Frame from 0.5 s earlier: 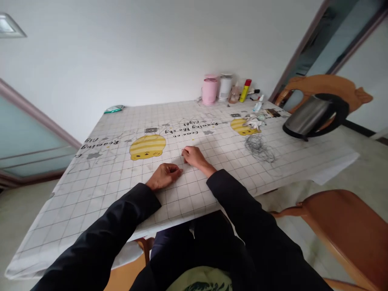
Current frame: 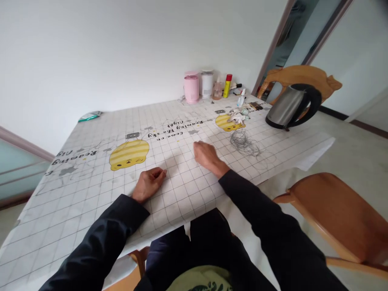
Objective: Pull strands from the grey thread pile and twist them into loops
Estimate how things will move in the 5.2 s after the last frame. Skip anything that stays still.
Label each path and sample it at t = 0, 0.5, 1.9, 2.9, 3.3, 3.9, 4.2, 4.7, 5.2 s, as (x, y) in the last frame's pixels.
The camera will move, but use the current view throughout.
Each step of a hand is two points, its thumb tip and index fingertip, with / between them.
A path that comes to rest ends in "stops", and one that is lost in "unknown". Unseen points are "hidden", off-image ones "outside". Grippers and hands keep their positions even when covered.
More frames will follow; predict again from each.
thin grey thread strand: (170, 168) (168, 171) (215, 134) (175, 156) (167, 150) (165, 149) (167, 151) (162, 153) (161, 157)
left hand: (167, 172)/(161, 181) (167, 173)/(162, 182) (214, 132)/(215, 134) (174, 157)/(178, 160) (160, 152)/(166, 150) (162, 151)/(167, 153) (166, 154)/(169, 156) (159, 154)/(160, 163) (157, 156)/(159, 164)

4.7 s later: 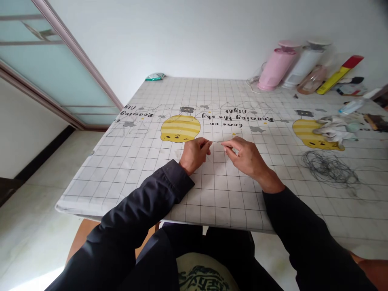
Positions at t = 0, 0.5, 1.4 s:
right hand: (227, 147)/(220, 149) (225, 151)/(219, 156) (223, 150)/(222, 139)

